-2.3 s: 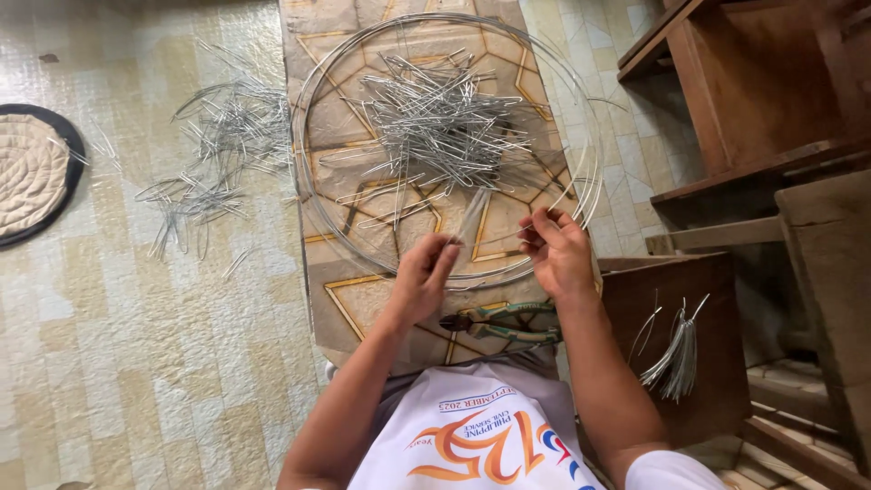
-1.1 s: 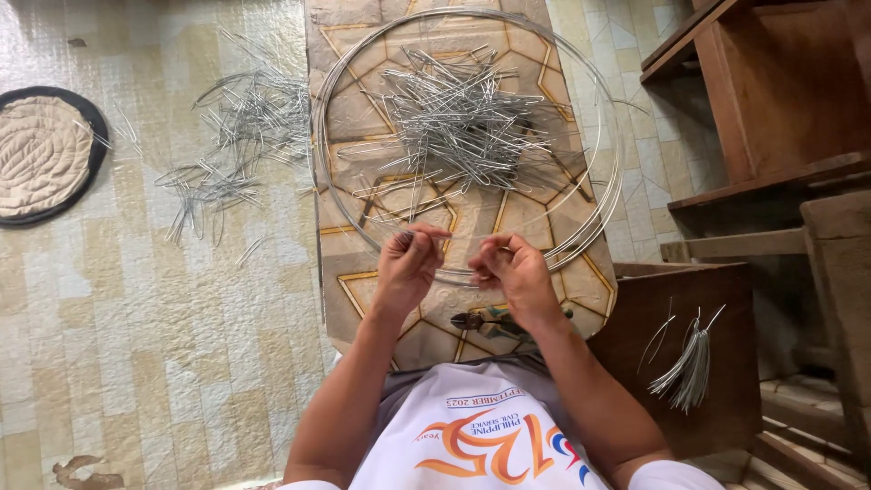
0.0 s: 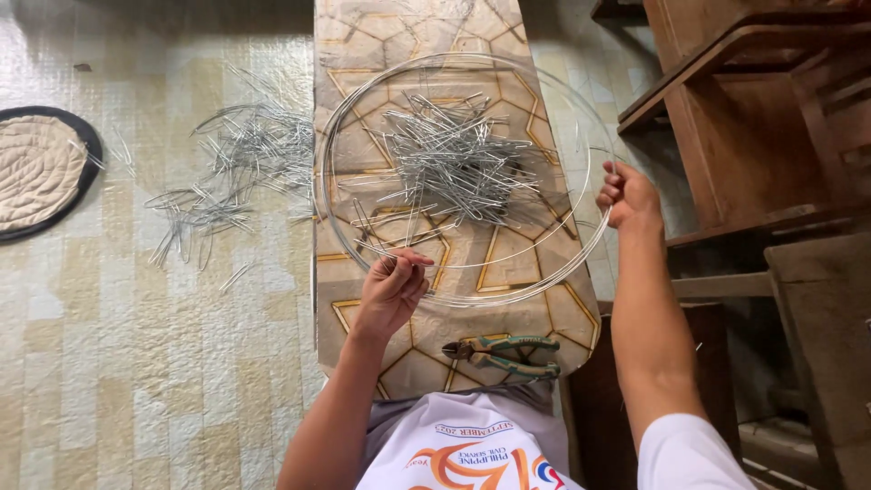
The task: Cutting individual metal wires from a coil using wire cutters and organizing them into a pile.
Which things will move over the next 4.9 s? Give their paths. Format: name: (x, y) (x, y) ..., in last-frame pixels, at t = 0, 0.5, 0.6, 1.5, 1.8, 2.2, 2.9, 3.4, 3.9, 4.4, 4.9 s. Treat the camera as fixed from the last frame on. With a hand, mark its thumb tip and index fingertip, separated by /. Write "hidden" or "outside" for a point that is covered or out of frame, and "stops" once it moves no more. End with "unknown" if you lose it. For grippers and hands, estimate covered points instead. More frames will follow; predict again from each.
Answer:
coil of silver wire: (465, 180) (468, 159) (464, 168) (437, 176) (435, 174) (436, 173) (435, 171) (445, 173) stops
green-handled wire cutters: (498, 354) (498, 354) (498, 354) (498, 354) (498, 354) (498, 354) (485, 355) (509, 368) (495, 350) (498, 343) (497, 336)
short bent wire piece: (388, 252) (387, 258) (389, 254) (396, 237) (398, 247) (407, 255) (400, 256) (393, 255) (395, 257) stops
left hand: (404, 261)/(417, 263) (400, 260)/(414, 264) (403, 261)/(416, 264) (380, 241)/(403, 234) (390, 247)/(408, 234) (428, 268)/(432, 259) (426, 267)/(425, 255) (419, 267)/(412, 263) (421, 269)/(413, 268) (425, 265)/(421, 263) (426, 267)/(421, 263)
right hand: (617, 161)/(604, 163) (543, 255)/(544, 258) (533, 272)/(534, 272) (474, 290)/(468, 288) (468, 293)/(461, 290) (490, 293)/(484, 292) (488, 371)/(493, 338) (505, 373)/(499, 358) (489, 351)/(486, 332) (488, 336)/(492, 340) (488, 330)/(491, 333)

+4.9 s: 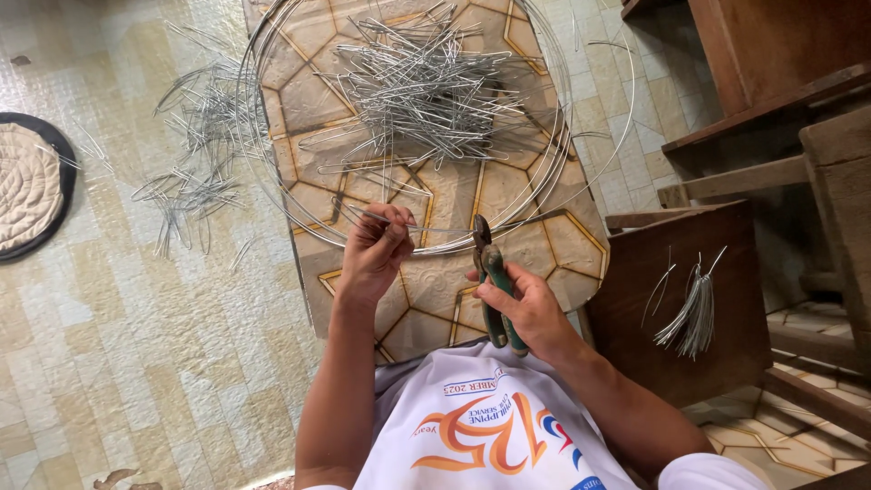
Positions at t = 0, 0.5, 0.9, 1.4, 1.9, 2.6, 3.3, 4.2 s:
right hand: (477, 282)/(482, 284) (476, 285)/(479, 285) (472, 283)/(475, 284) (466, 290)/(471, 276) (475, 287)/(471, 275) (455, 294)/(465, 300) (462, 285)/(471, 304) (489, 318)/(482, 279)

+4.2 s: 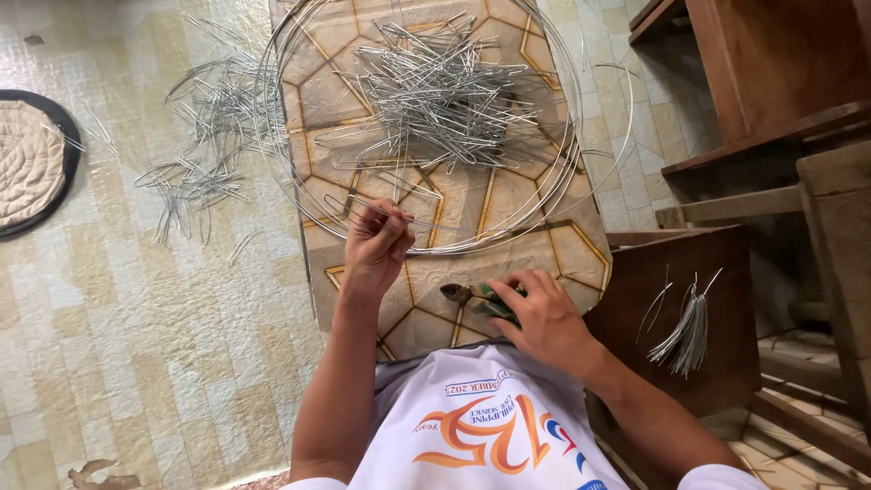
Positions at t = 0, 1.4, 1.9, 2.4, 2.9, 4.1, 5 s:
coil of silver wire: (426, 112) (434, 109) (430, 111) (425, 112) (426, 111) (444, 119) (463, 119)
short bent wire piece: (373, 208) (382, 168) (418, 198) (442, 217) (442, 224) (385, 204) (360, 206)
short cut length of wire: (381, 211) (371, 150) (309, 72) (309, 72) (309, 72) hidden hidden
left hand: (400, 218)/(395, 215) (364, 157)/(393, 144) (424, 206)/(412, 188) (459, 223)/(456, 210) (464, 232)/(467, 219) (383, 201)/(391, 195) (339, 194)/(348, 186)
right hand: (494, 322)/(490, 283) (493, 238)/(485, 230) (482, 232)/(483, 226) (472, 237)/(471, 231) (480, 231)/(481, 227) (463, 265)/(484, 258) (403, 252)/(424, 247)

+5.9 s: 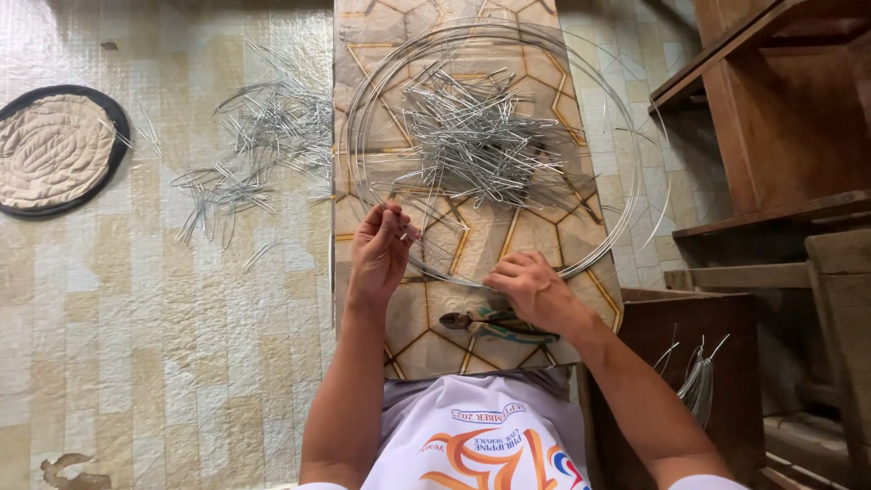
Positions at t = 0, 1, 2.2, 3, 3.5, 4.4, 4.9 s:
coil of silver wire: (493, 154) (477, 147) (478, 148) (476, 148) (477, 147) (491, 147) (494, 149)
short bent wire piece: (400, 229) (418, 231) (426, 233) (426, 233) (445, 243) stops
left hand: (389, 213)/(397, 208) (406, 220)/(419, 215) (412, 224)/(426, 226) (415, 224)/(426, 230) (470, 263)/(473, 255) stops
right hand: (495, 288)/(491, 289) (500, 278)/(495, 275) (495, 273)/(492, 273) (476, 268)/(473, 263) (483, 266)/(484, 266) (489, 266)/(484, 262) (494, 269)/(491, 269)

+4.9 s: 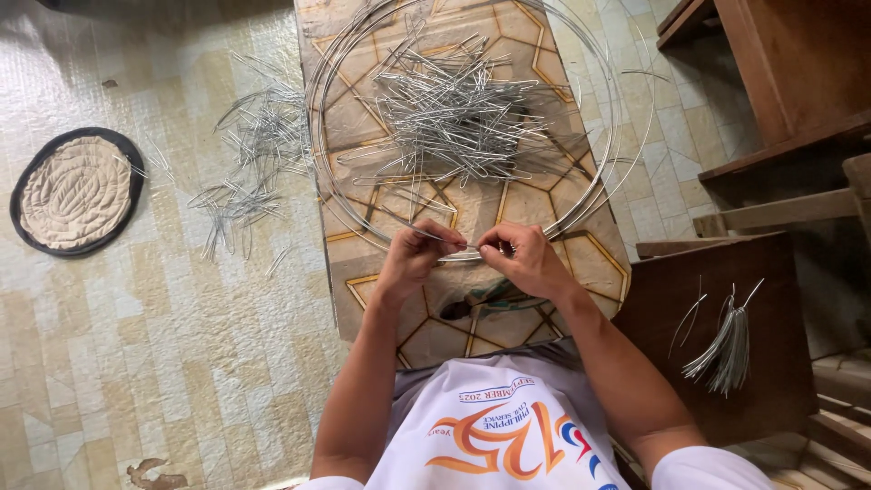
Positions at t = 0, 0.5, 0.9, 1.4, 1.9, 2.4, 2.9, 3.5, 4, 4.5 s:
coil of silver wire: (463, 125) (461, 123) (461, 122) (461, 123) (459, 123) (461, 121) (468, 121) (485, 118) stops
short bent wire piece: (427, 233) (429, 235) (450, 251) hidden hidden hidden hidden hidden hidden hidden
left hand: (461, 249)/(457, 243) (460, 246)/(459, 240) (467, 250)/(475, 250) (500, 264)/(502, 253) (436, 214)/(443, 210) (478, 242)/(481, 238) (493, 265)/(500, 266) (508, 276)/(510, 281) (508, 276)/(513, 281) (511, 283)/(501, 282)
right hand: (481, 250)/(478, 250) (480, 249)/(479, 253) (481, 246)/(479, 247) (482, 248)/(479, 245) (480, 248)/(475, 246) (481, 241)/(489, 223) (481, 277)/(559, 239) (496, 273)/(568, 229) (498, 271)/(541, 235) (503, 267)/(536, 241)

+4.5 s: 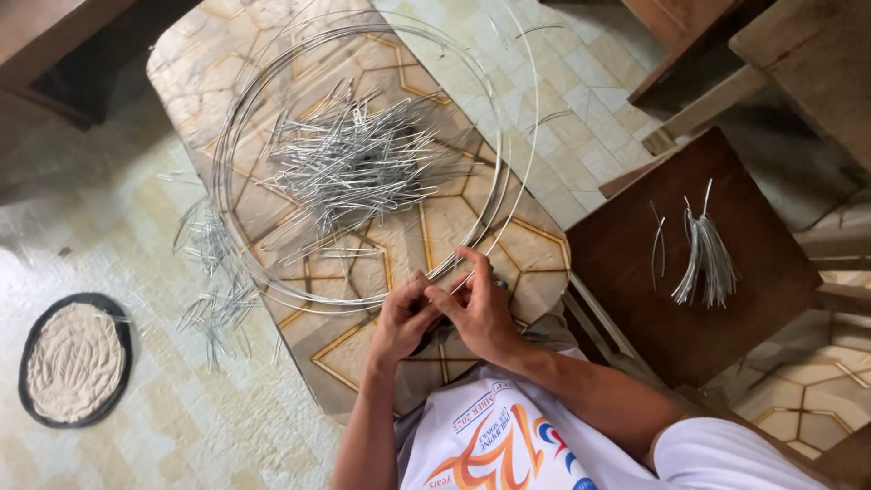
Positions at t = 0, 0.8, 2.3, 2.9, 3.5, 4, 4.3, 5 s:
coil of silver wire: (361, 163) (345, 163) (362, 139) (374, 141) (356, 149) (347, 168) (334, 168) (337, 176)
short bent wire piece: hidden hidden (357, 265) (366, 269) hidden hidden hidden (460, 300)
left hand: (447, 303)/(438, 305) (407, 285)/(403, 291) (395, 275)/(397, 279) (398, 276)/(399, 283) (400, 283)/(400, 285) (406, 279)/(409, 278) (420, 270)/(424, 265) (455, 305)/(453, 285)
right hand: (432, 291)/(458, 251) (698, 103)/(726, 101) unknown

